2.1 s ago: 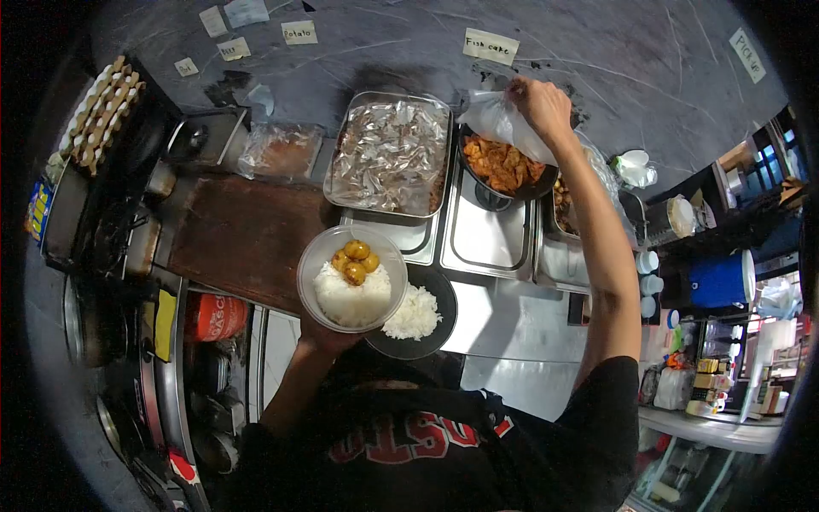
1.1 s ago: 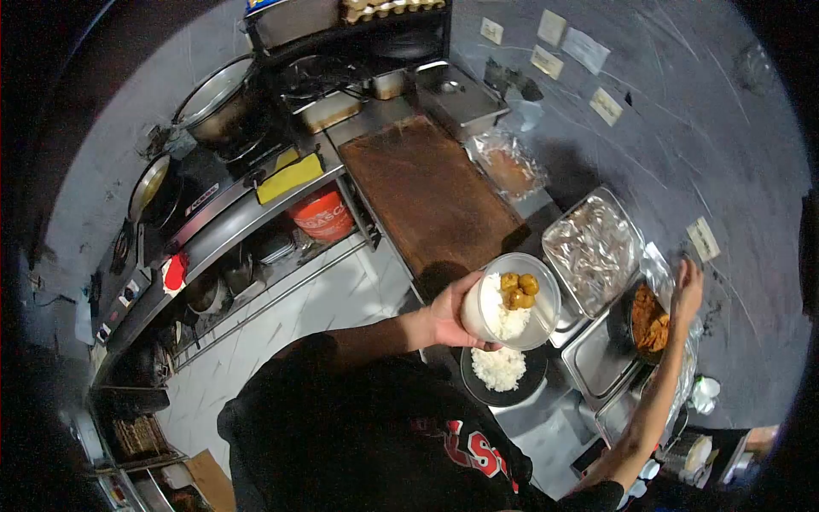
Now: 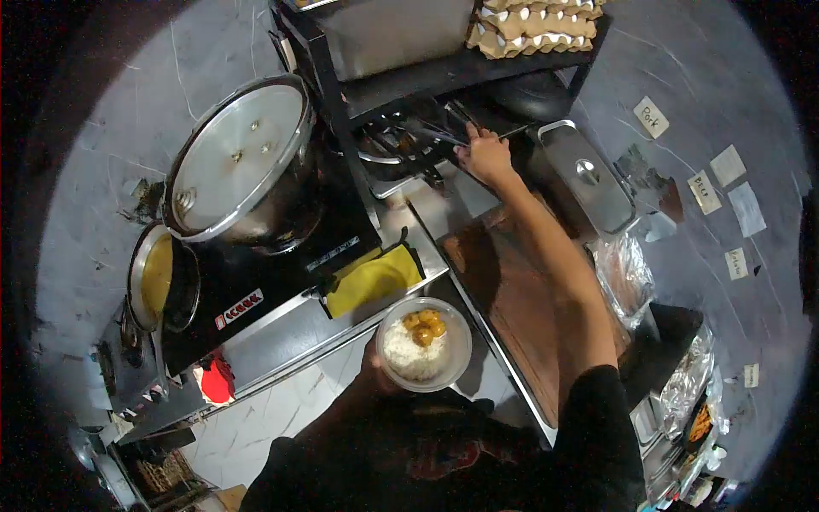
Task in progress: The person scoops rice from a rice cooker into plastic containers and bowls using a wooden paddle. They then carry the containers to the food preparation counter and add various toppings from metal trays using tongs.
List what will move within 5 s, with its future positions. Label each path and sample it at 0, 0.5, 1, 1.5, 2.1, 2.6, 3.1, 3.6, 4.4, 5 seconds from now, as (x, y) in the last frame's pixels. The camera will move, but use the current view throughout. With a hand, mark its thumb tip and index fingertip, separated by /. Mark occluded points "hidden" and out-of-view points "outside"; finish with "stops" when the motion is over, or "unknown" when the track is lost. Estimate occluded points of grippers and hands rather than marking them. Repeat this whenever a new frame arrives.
clear plastic container of rice and toppings: (424, 343) (427, 331) (458, 335) (562, 375) (634, 428) (655, 457) (662, 458) (663, 457) (664, 461) (658, 465)
long steel tongs: (461, 118) (470, 120) (544, 185) (676, 327) (734, 457) (706, 474) (708, 461) (707, 467) (698, 495) (690, 506)
left hand: (395, 323)/(423, 309) (417, 333)/(416, 303) (424, 306)/(461, 303) (551, 345)/(576, 350) (638, 405)/(643, 418) (661, 434)/(662, 449) (669, 435)/(670, 447) stops
right hand: (458, 147)/(470, 123) (477, 131)/(493, 126) (567, 226)/(559, 223) (652, 414)/(668, 382) (699, 497)/(704, 489) (692, 504)/(700, 497) (694, 488)/(701, 486) (696, 494)/(701, 489) unknown

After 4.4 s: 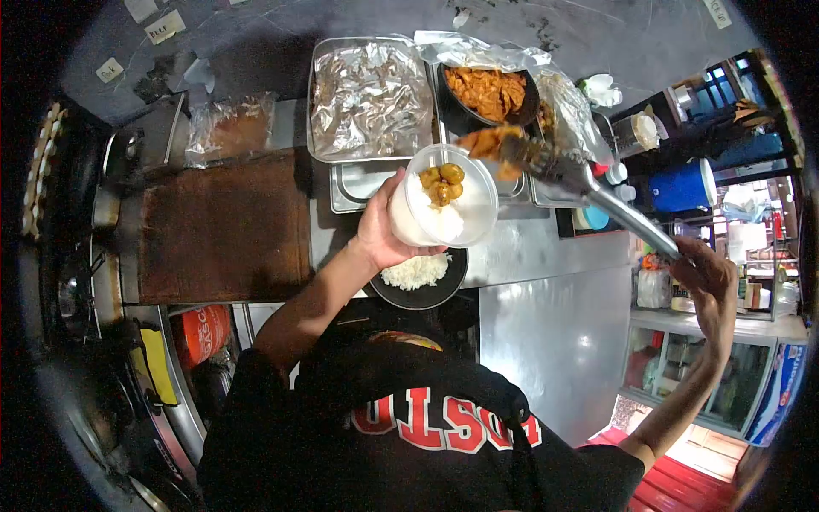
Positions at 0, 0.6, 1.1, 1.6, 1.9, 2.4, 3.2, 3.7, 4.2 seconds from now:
clear plastic container of rice and toppings: (445, 197) (428, 218) (426, 222) (419, 209) (426, 215) (428, 203) (413, 203) (415, 198) (427, 195)
long steel tongs: (582, 187) (551, 246) (552, 226) (543, 241) (546, 228) (593, 191) (562, 124) (590, 118) (584, 175)
left hand: (393, 167)/(436, 177) (380, 179)/(425, 186) (378, 174)/(422, 185) (368, 171)/(415, 177) (377, 174)/(425, 180) (380, 167)/(423, 170) (363, 171)/(405, 172) (361, 170)/(406, 169) (377, 163)/(418, 164)
right hand: (676, 263)/(677, 235) (661, 273)/(653, 241) (662, 254)/(657, 217) (660, 265)/(655, 235) (646, 259)/(639, 226) (679, 240)/(676, 205) (609, 150)/(611, 146) (641, 162)/(642, 144) (683, 229)/(678, 208)

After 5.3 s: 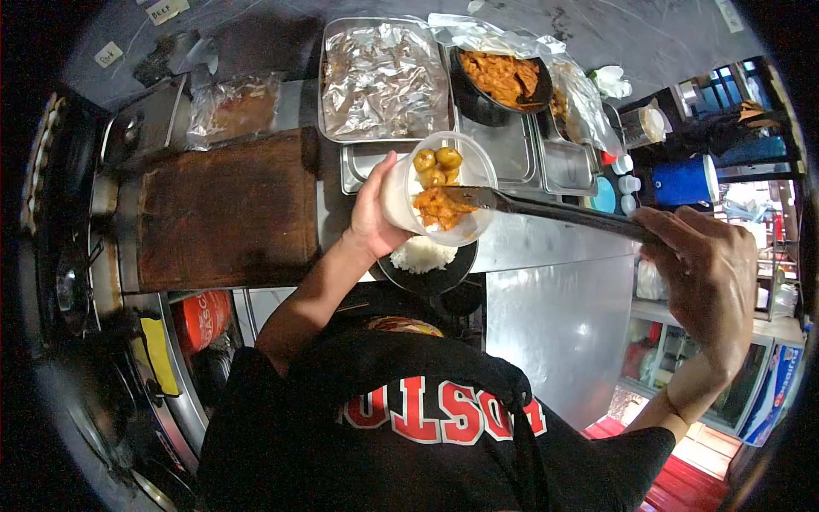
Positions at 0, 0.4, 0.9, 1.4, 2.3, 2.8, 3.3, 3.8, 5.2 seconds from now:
clear plastic container of rice and toppings: (438, 186) (435, 189) (416, 200) (274, 243) (178, 374) (148, 354) (194, 305) (227, 286) (167, 356)
small foil sheet: (488, 36) (488, 36) (488, 36) (488, 36) (488, 36) (488, 36) (487, 35) (498, 35) (496, 64)
long steel tongs: (563, 212) (573, 210) (601, 105) outside (75, 218) hidden hidden hidden hidden
right hand: (659, 243)/(652, 218) (666, 246)/(661, 217) (650, 166)/(658, 147) (412, 77)/(405, 67) (74, 256)/(77, 251) (90, 210)/(73, 201) (523, 15)/(529, 15) (552, 57)/(550, 48) (90, 264)/(80, 263)

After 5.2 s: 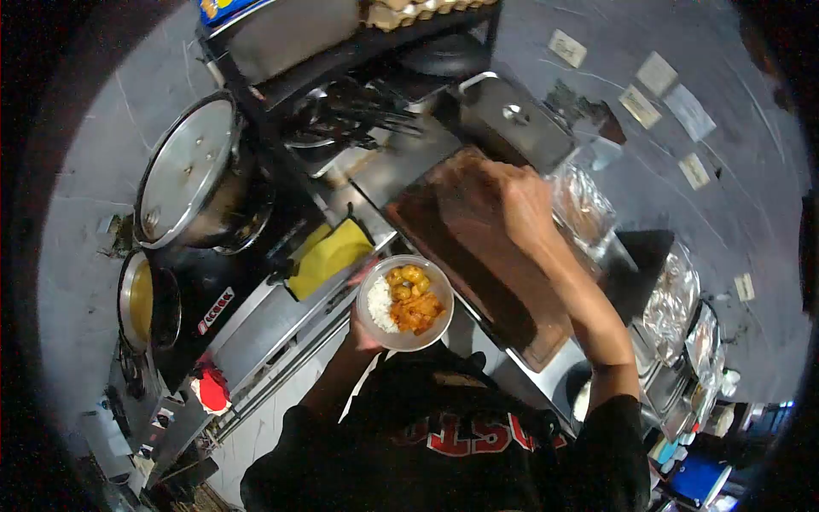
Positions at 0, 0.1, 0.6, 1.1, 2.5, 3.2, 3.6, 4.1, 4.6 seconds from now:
clear plastic container of rice and toppings: (406, 302) (375, 293) (339, 293) (352, 272) (575, 314) stops
black-tipped tongs: (365, 118) (365, 118) (365, 118) (366, 103) (695, 325) (685, 418) (680, 368) (677, 340) (675, 349)
large crinkled foil sheet: (671, 301) (671, 301) (671, 301) (671, 301) (671, 301) (681, 295) (684, 278) (689, 282) (689, 282)
left hand: (362, 276)/(406, 266) (334, 281)/(379, 262) (314, 277)/(339, 263) (325, 259)/(353, 250) (624, 288)/(635, 284) (710, 290)/(708, 283) (716, 264)/(719, 262) (615, 263)/(618, 246) (545, 339)/(558, 274)
right hand: (494, 180)/(484, 160) (436, 170)/(425, 154) (336, 135)/(348, 128) (392, 105)/(375, 106) (667, 373)/(676, 360) (677, 456)/(690, 452) (683, 404)/(699, 391) (694, 375)/(705, 355) (688, 385)/(697, 372)

